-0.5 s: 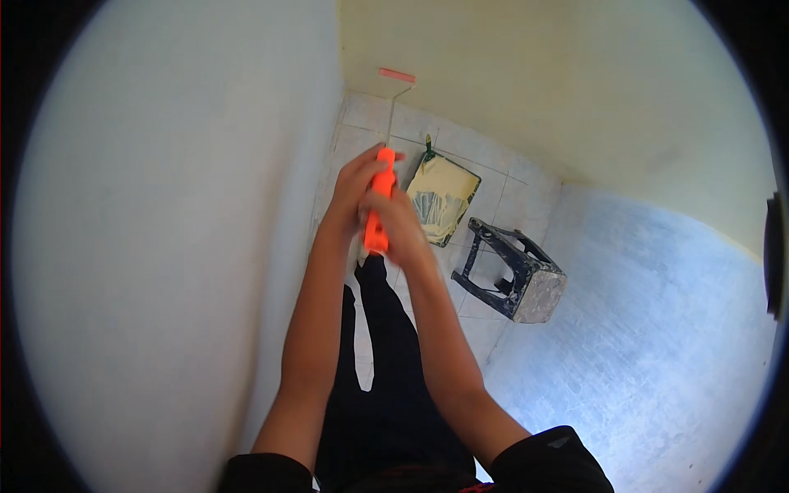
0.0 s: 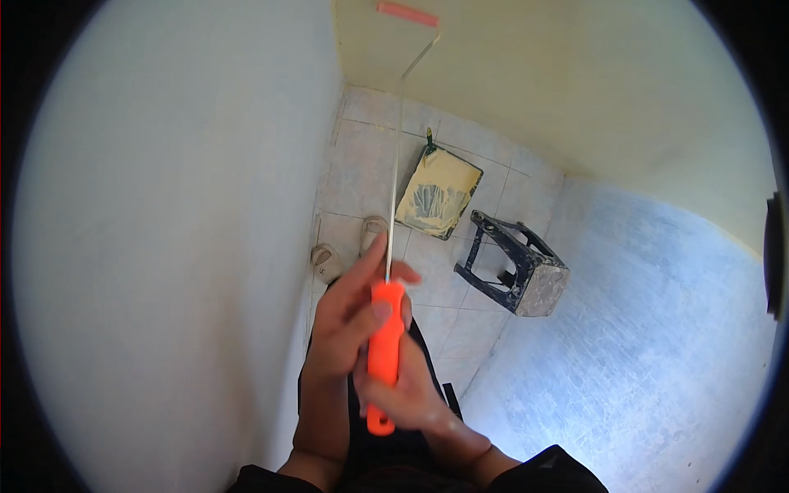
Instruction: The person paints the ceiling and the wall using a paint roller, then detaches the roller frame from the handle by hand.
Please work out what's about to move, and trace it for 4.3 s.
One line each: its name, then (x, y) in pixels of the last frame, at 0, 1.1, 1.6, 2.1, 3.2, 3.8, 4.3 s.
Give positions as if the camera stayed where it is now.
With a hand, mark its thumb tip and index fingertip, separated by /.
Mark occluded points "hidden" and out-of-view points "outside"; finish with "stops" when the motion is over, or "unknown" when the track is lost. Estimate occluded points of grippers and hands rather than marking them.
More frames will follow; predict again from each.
paint roller with orange handle: (390, 253) (347, 175) (345, 141) (342, 125) (353, 138) (386, 122) (382, 217)
left hand: (385, 307)/(384, 236) (331, 198)/(342, 168) (335, 149)/(344, 138) (334, 128)/(349, 124) (350, 144)/(359, 139) (384, 122)/(395, 124) (383, 270)/(375, 197)
right hand: (360, 377)/(359, 341) (316, 273)/(319, 234) (323, 189)/(324, 182) (322, 152)/(323, 150) (339, 169)/(337, 174) (374, 136)/(369, 142) (346, 331)/(347, 308)

